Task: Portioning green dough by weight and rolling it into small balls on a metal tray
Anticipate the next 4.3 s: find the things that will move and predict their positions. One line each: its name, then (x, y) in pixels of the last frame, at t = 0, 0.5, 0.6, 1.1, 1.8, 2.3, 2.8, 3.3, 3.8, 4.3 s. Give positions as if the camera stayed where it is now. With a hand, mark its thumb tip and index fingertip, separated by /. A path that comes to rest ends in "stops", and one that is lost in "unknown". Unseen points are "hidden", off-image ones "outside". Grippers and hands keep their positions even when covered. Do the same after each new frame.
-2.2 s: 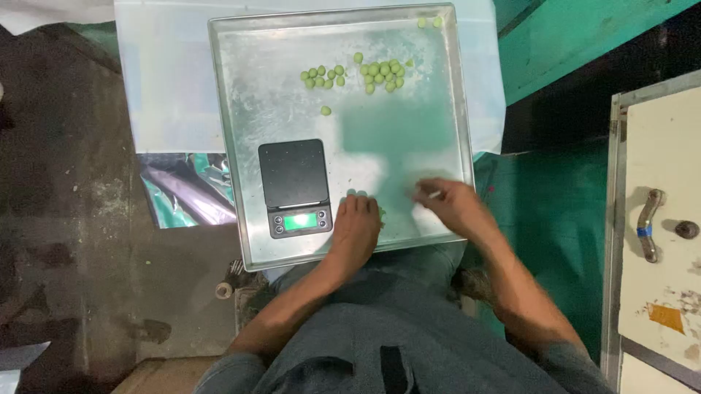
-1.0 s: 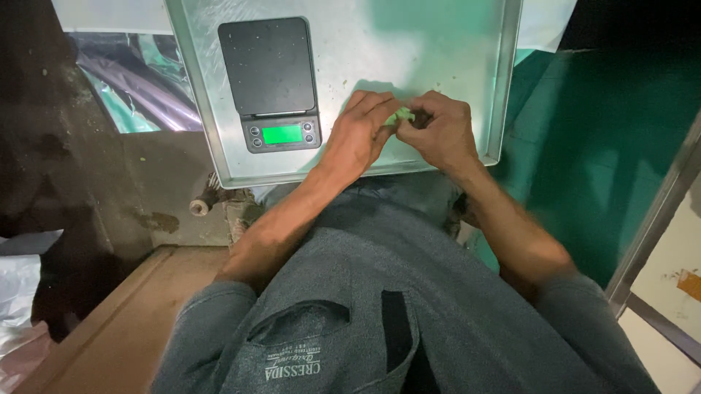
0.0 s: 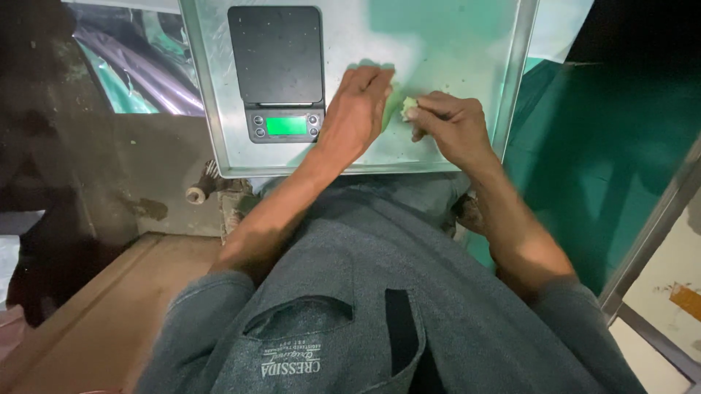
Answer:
large lump of green dough: (389, 104) (376, 96) (376, 96) (376, 96) (376, 96) (376, 96) (378, 102) (381, 89) stops
small piece of green dough: (409, 107) (393, 101) (360, 90) (281, 63) (382, 121) (391, 122) (398, 120) (406, 110) (396, 122) (399, 128)
left hand: (385, 90)/(390, 69) (384, 106)/(389, 94) (359, 95)/(361, 80) (275, 63)/(266, 41) (374, 120)/(371, 111) (384, 122)/(386, 111) (370, 95)/(377, 92) (388, 116)/(389, 97) (391, 119)/(395, 120) (392, 134)/(393, 119)
right hand: (409, 112)/(405, 112) (407, 107)/(402, 94) (408, 107)/(408, 86) (404, 110)/(401, 98) (385, 130)/(392, 110) (389, 128)/(395, 115) (396, 125)/(406, 112) (407, 117)/(417, 103) (394, 130)/(402, 112) (402, 134)/(404, 128)

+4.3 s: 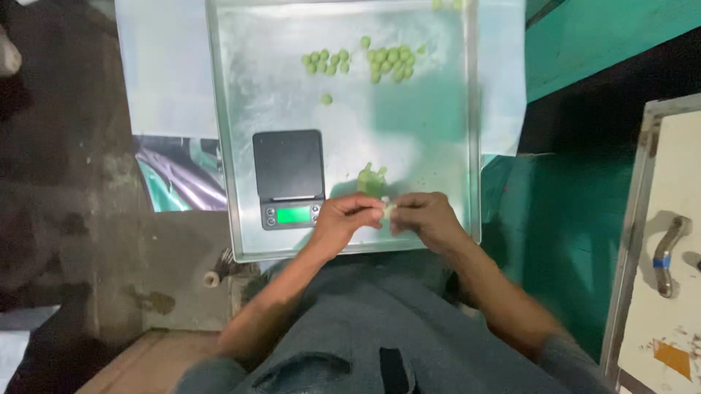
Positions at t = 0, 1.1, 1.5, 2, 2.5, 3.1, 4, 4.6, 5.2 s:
left hand: (381, 213)/(381, 202) (378, 206)/(378, 198) (383, 206)/(382, 202) (380, 209)/(385, 212) (379, 212)/(386, 217) (393, 214)/(399, 189) (385, 202)/(382, 194) (384, 205)/(385, 203) (383, 209)/(388, 207)
right hand: (391, 213)/(392, 209) (387, 214)/(388, 199) (385, 210)/(388, 196) (381, 215)/(379, 198) (382, 214)/(375, 198) (399, 195)/(393, 202) (392, 209)/(393, 195) (386, 214)/(388, 197) (380, 217)/(382, 199)

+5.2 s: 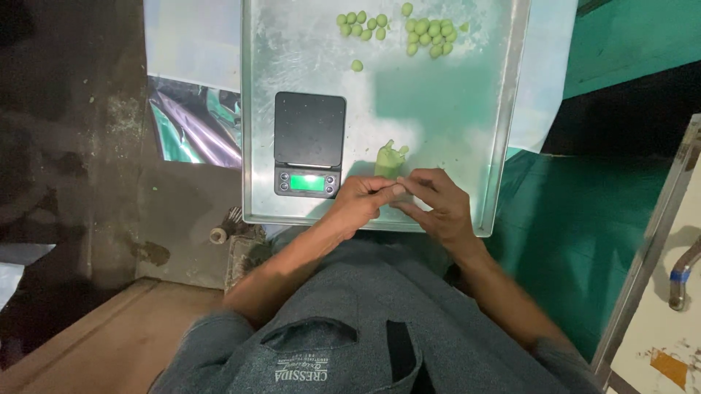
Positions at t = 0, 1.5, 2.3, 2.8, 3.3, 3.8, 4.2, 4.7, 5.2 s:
small piece of green dough: hidden (404, 192) (402, 190) (405, 195) (411, 189) (418, 182) (423, 177) hidden hidden
left hand: (401, 191)/(405, 190) (398, 188)/(401, 190) (396, 189)/(399, 185) (399, 191)/(401, 197) (405, 198)/(410, 203) (397, 198)/(399, 209) (336, 158)/(339, 156) (234, 102)/(221, 92) (216, 128)/(207, 122)
right hand: (397, 199)/(402, 180) (406, 193)/(408, 182) (402, 197)/(408, 179) (394, 199)/(402, 184) (392, 199)/(397, 179) (390, 203)/(393, 187) (417, 182)/(417, 168) (450, 155)/(449, 146) (415, 166)/(413, 162)

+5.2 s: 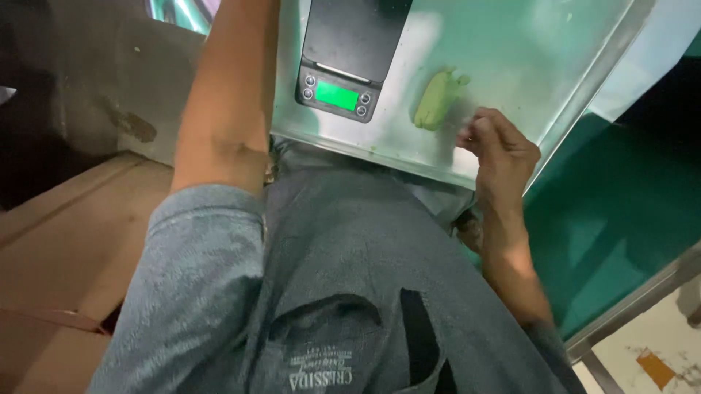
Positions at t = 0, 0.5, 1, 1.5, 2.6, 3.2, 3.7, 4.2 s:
left hand: (234, 4)/outside outside outside outside (391, 175)/(389, 168) (390, 183)/(391, 169) (387, 173)/(392, 161) (381, 169)/(386, 163)
right hand: (479, 121)/(479, 115) (502, 115)/(496, 103) (487, 132)/(490, 129) (491, 141)/(490, 131) (439, 154)/(441, 149) (420, 157)/(421, 152) (390, 166)/(397, 158) (389, 173)/(398, 166)

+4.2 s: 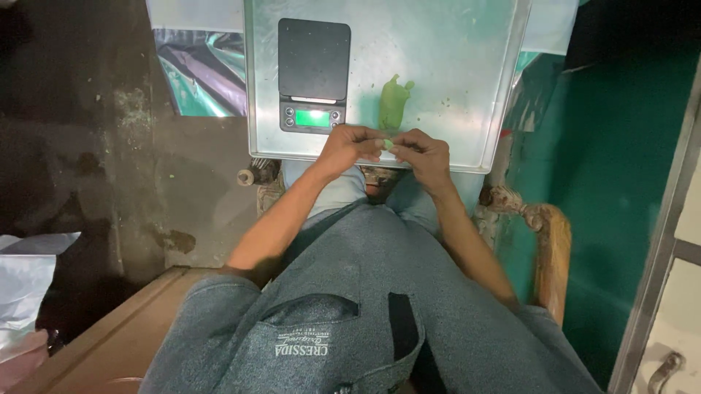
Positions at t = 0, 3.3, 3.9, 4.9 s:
left hand: (382, 142)/(385, 137) (371, 122)/(397, 115) (384, 147)/(384, 133) (379, 150)/(382, 141)
right hand: (392, 148)/(397, 140) (359, 142)/(392, 79) (386, 153)/(383, 134) (433, 132)/(445, 123)

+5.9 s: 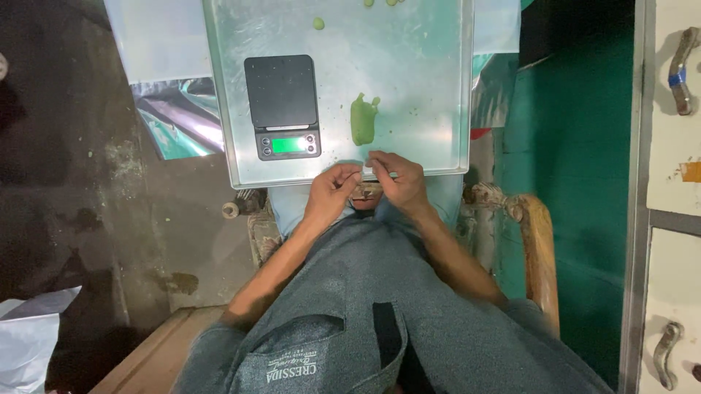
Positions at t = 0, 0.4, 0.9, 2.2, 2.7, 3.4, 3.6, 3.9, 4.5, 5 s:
small piece of green dough: hidden hidden hidden hidden hidden hidden (365, 151) (362, 150) (365, 156) (371, 166)
left hand: (359, 176)/(360, 168) (342, 172)/(371, 173) (349, 320)/(351, 273) (357, 199)/(366, 206) (365, 206)/(369, 208) (363, 210)/(368, 215) (364, 210)/(367, 215) (364, 209)/(367, 215) (363, 209)/(364, 214) (364, 207)/(369, 208)
right hand: (373, 162)/(370, 158) (353, 237)/(349, 249) (386, 242)/(395, 273) (351, 218)/(352, 222) (356, 166)/(374, 154) (358, 152)/(366, 146) (363, 154)/(366, 148) (365, 155)/(363, 145) (372, 158)/(363, 144) (374, 169)/(373, 159)

